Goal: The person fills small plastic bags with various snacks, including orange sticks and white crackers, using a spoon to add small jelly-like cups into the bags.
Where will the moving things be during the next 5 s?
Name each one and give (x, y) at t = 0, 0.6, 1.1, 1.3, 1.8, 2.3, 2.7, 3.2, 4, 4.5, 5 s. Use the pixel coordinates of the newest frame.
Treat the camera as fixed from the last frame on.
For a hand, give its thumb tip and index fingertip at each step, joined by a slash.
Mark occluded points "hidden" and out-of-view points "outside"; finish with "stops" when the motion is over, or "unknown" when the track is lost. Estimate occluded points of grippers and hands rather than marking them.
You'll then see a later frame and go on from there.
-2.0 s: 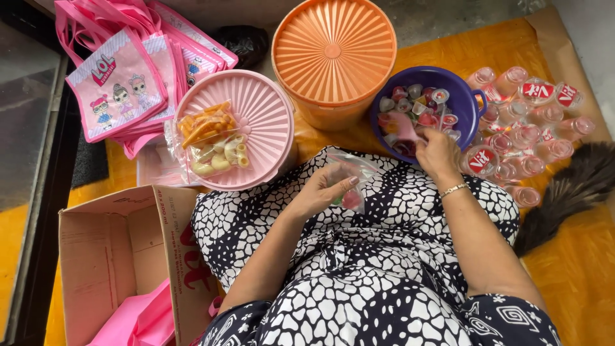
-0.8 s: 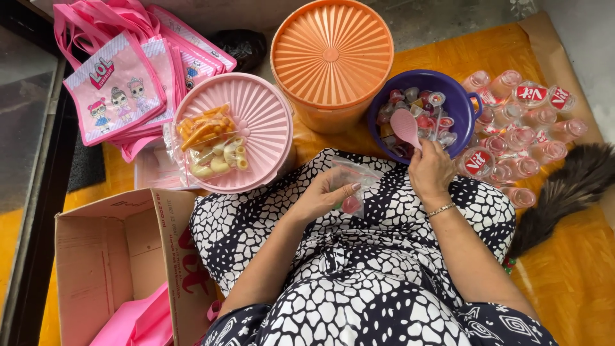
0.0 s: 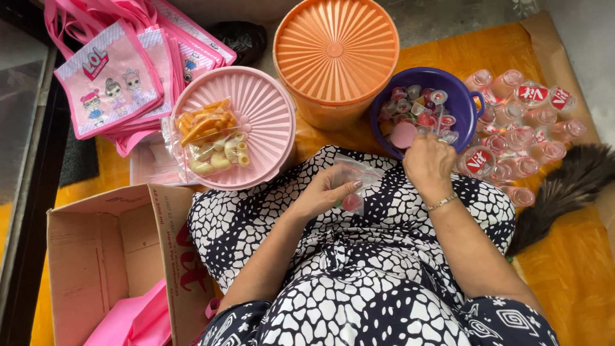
pink plastic spoon: (406, 136) (401, 136) (403, 133) (410, 130) (427, 148) (404, 182) (400, 186) (393, 196) (411, 154) (372, 168) (371, 174)
small clear zip bag of jelly cups: (355, 185) (355, 185) (355, 191) (353, 195) (351, 207) (352, 209) (351, 209) (353, 215) (358, 204) (367, 200) (368, 199)
orange jelly cup: hidden (386, 128) (391, 122) (397, 120) (410, 142) (380, 183) (373, 189) (370, 200) (363, 195) hidden hidden
left hand: (365, 187)/(366, 180) (364, 188)/(366, 182) (362, 189)/(364, 189) (366, 202)/(360, 203) (364, 211)/(364, 209) (367, 222)/(368, 212) (366, 219)/(367, 209) (367, 210)/(373, 208) (365, 185)/(374, 175) (374, 185)/(380, 163) (371, 195)/(372, 175)
right hand: (416, 149)/(418, 149) (411, 152)/(413, 147) (415, 152)/(417, 144) (425, 152)/(427, 143) (454, 166)/(450, 154) (440, 189)/(428, 180) (434, 190)/(422, 182) (424, 198)/(414, 188) (431, 183)/(440, 154) (378, 184)/(382, 183) (383, 185)/(386, 186)

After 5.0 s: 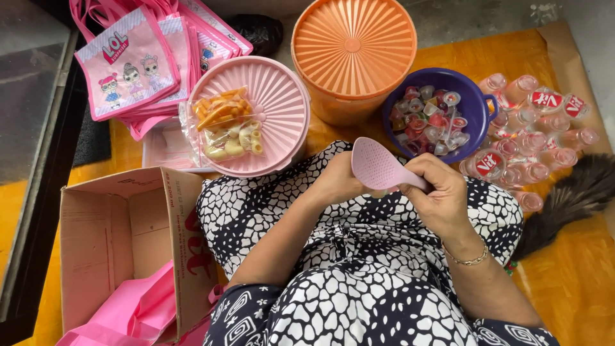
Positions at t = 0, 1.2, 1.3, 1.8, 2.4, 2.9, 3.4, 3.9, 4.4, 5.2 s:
pink plastic spoon: (382, 167) (407, 115) (411, 115) (379, 153) (361, 164) (426, 126) (454, 103) (433, 114) (423, 123) (411, 132)
small clear zip bag of jelly cups: (379, 192) (400, 169) (401, 167) (393, 184) (374, 192) (374, 175) (371, 167) (371, 168) (370, 168) (377, 175)
orange jelly cup: hidden (384, 163) (388, 166) (377, 179) (366, 191) (360, 179) (360, 172) (360, 171) (358, 173) (366, 178)
left hand: (381, 189)/(382, 169) (394, 169)/(403, 154) (391, 178)/(403, 149) (386, 189)/(391, 156) (386, 222)/(392, 186) (375, 197)/(381, 174) (374, 184)/(378, 162) (381, 187)/(378, 163) (379, 186)/(378, 165) (385, 192)/(384, 172)
right hand: (394, 179)/(397, 179) (422, 136)/(428, 127) (425, 136)/(436, 128) (417, 163)/(412, 150) (386, 179)/(384, 174) (438, 151)/(447, 139) (470, 118)/(467, 112) (453, 121)/(449, 116) (442, 131)/(439, 125) (425, 142)/(422, 138)

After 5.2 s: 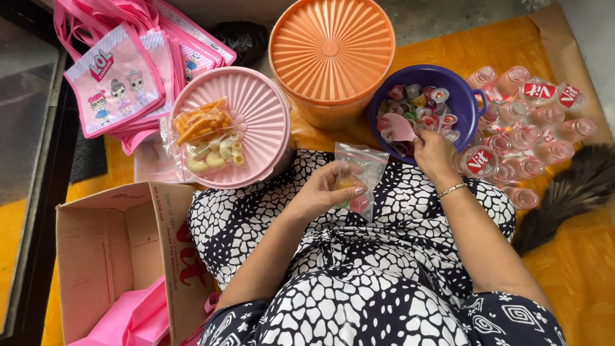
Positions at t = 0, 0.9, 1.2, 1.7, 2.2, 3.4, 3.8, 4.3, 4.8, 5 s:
pink plastic spoon: (402, 130) (414, 125) (419, 128) (395, 165) (392, 174) (438, 146) (435, 138) (415, 123) (412, 119) (402, 125)
small clear zip bag of jelly cups: (357, 180) (356, 187) (355, 188) (347, 201) (344, 201) (351, 176) (354, 175) (348, 178) (346, 171) (348, 177)
red jelly cup: (384, 124) (395, 118) (394, 122) (364, 167) (360, 179) (351, 169) (353, 166) (347, 170) hidden hidden
left hand: (365, 198)/(365, 176) (360, 205)/(361, 179) (360, 205)/(365, 175) (348, 216)/(358, 199) (350, 214)/(354, 199) (354, 189)/(359, 170) (356, 188)/(362, 169) (354, 190)/(353, 175) (350, 184)/(352, 167) (353, 188)/(354, 175)
right hand: (416, 139)/(413, 135) (434, 135)/(430, 131) (445, 139)/(440, 135) (429, 165)/(416, 159) (425, 172)/(411, 168) (460, 154)/(459, 153) (456, 155)/(455, 146) (431, 139)/(432, 133) (426, 134)/(432, 130) (412, 142)/(415, 138)

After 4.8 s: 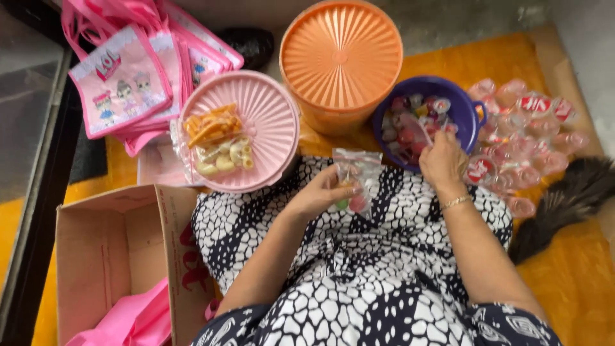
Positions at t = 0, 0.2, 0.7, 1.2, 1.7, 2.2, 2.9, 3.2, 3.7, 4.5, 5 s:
pink plastic spoon: (416, 133) (406, 138) (401, 136) (405, 139) (403, 136) (405, 135) (418, 139) (415, 148) (415, 149) (399, 136) (395, 135)
small clear zip bag of jelly cups: (357, 181) (358, 187) (348, 190) (343, 190) (346, 198) (351, 205) (343, 202) (346, 200) (343, 199) (346, 201) (348, 202)
left hand: (361, 193)/(362, 178) (363, 198)/(364, 185) (353, 200)/(352, 186) (348, 199)/(349, 187) (351, 206)/(352, 194) (358, 216)/(360, 204) (350, 211)/(347, 197) (353, 208)/(351, 194) (352, 208)/(350, 194) (351, 210)/(350, 197) (354, 212)/(352, 199)
right hand: (430, 147)/(435, 144) (416, 155)/(419, 151) (408, 150)/(414, 142) (393, 148)/(420, 146) (412, 142)/(418, 144) (411, 147)/(420, 146) (419, 154)/(431, 140) (423, 163)/(426, 151) (427, 162)/(427, 156) (409, 147)/(408, 131) (403, 141)/(405, 131)

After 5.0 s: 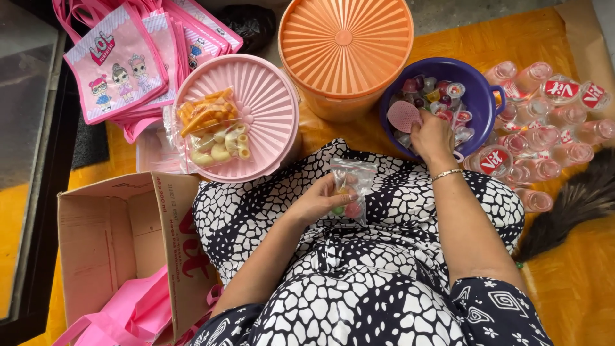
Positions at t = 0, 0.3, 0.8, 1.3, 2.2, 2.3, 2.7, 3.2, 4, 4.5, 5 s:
pink plastic spoon: (405, 116) (413, 117) (402, 123) (429, 113) (409, 125) (410, 125) (424, 120) (415, 144) (397, 176) (404, 173) (406, 178)
small clear zip bag of jelly cups: (351, 190) (352, 192) (354, 192) (354, 193) (356, 195) (356, 195) (357, 195) (360, 199) (359, 209) (363, 206) (365, 213)
whitish jelly cup with printed lid: hidden hidden hidden (395, 118) (399, 128) (402, 127) (426, 129) (421, 153) (407, 183) (413, 180) (415, 186)
left hand: (357, 202)/(356, 187) (360, 201)/(358, 187) (360, 204)/(359, 189) (360, 203)/(360, 189) (363, 204)/(361, 191) (362, 204)/(361, 189) (364, 195)/(365, 189) (366, 193)/(371, 182) (363, 187)/(372, 194) (372, 196)/(376, 197) (369, 199)/(385, 200)
right hand: (413, 123)/(416, 112) (423, 127)/(426, 114) (413, 130)/(415, 119) (439, 128)/(443, 112) (422, 133)/(420, 126) (425, 133)/(422, 125) (438, 132)/(435, 119) (437, 144)/(426, 136) (415, 166)/(402, 163) (424, 163)/(410, 162) (425, 170)/(413, 162)

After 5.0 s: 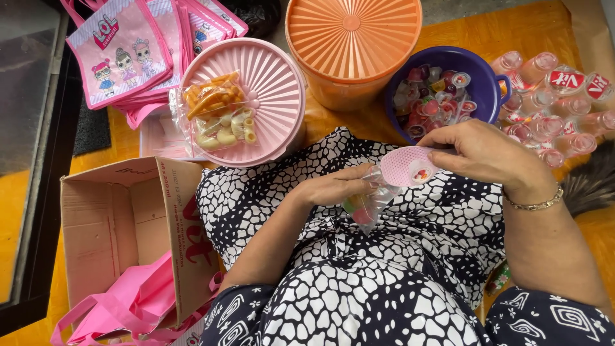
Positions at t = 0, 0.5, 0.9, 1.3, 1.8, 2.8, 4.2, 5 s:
pink plastic spoon: (410, 165) (407, 169) (410, 170) (420, 137) (449, 133) (409, 140) (386, 171) (403, 166)
small clear zip bag of jelly cups: (369, 199) (366, 204) (367, 204) (388, 163) (400, 150) (388, 159) (385, 148) (398, 149)
whitish jelly cup with printed lid: (420, 173) (417, 177) (393, 159) (390, 135) hidden hidden hidden hidden
left hand: (374, 185)/(389, 187) (373, 180)/(388, 190) (377, 188)/(383, 191) (395, 151)/(396, 146) (413, 145)/(403, 144) (398, 166)/(401, 135) (386, 184)/(385, 144) (404, 197)/(398, 143)
right hand: (430, 157)/(418, 150) (426, 159)/(413, 154) (427, 160)/(416, 159) (438, 133)/(430, 125) (418, 159)/(430, 131) (401, 139)/(409, 140) (399, 166)/(393, 162) (401, 166)/(401, 165)

